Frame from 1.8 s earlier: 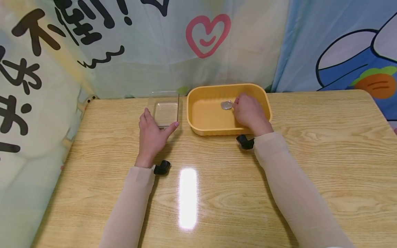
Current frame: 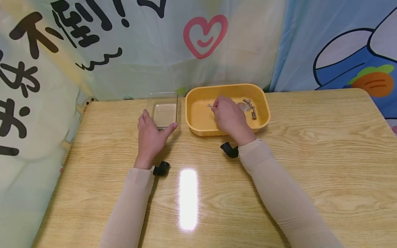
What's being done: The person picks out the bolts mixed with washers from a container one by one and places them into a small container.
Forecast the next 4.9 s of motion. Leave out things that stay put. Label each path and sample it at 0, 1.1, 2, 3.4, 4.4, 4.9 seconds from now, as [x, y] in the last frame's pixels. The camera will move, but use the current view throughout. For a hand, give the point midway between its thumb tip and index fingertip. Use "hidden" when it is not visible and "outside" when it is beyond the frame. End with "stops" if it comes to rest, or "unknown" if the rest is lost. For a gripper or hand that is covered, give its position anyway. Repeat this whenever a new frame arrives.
small silver bolt: [210, 106] [194, 110] [185, 113] [174, 114] [167, 112] [166, 113]
right hand: [225, 110] [211, 114] [202, 116] [192, 116] [186, 115] [185, 116]

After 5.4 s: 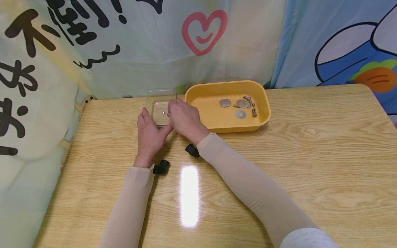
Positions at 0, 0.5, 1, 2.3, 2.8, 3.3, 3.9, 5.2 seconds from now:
right hand: [185, 114] [186, 115] [187, 114] [188, 111] [194, 112] [201, 112] [209, 110] [235, 99]

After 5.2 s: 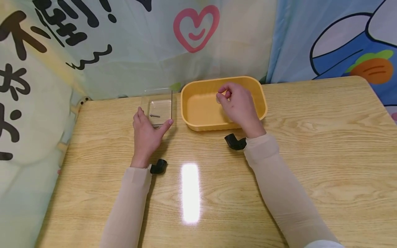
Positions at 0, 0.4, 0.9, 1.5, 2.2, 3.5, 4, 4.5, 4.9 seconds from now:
small silver bolt: [233, 103] [233, 103] [233, 103] [233, 103] [232, 105] [228, 102] [226, 99] [217, 100] [209, 100]
right hand: [230, 96] [236, 97] [242, 100] [245, 104] [242, 108] [243, 105] [240, 102] [232, 102] [223, 103]

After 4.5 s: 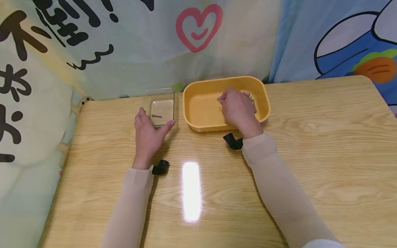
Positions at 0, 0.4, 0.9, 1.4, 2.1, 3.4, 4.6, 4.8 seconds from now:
small silver bolt: [220, 100] [212, 100] [207, 101] [196, 104] [181, 108] [169, 111] [158, 126] [158, 126]
right hand: [234, 102] [226, 103] [220, 104] [210, 107] [198, 110] [187, 111] stops

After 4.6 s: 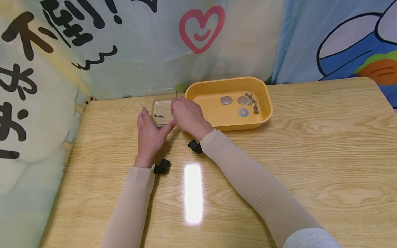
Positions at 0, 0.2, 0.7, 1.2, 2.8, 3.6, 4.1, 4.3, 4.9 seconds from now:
right hand: [188, 114] [187, 113] [188, 112] [195, 108] [228, 107] [244, 107] [254, 107] [258, 108] [260, 112]

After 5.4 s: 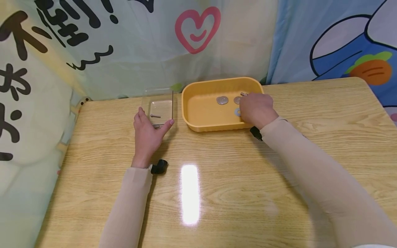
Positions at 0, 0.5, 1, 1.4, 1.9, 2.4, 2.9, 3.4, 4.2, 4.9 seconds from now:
thick silver bolt: hidden hidden hidden hidden hidden [234, 105] [232, 104] [228, 104] [221, 105] [214, 105]
right hand: [250, 108] [247, 108] [246, 108] [246, 109] [249, 111] [249, 110] [247, 110] [244, 110] [237, 109] [228, 109]

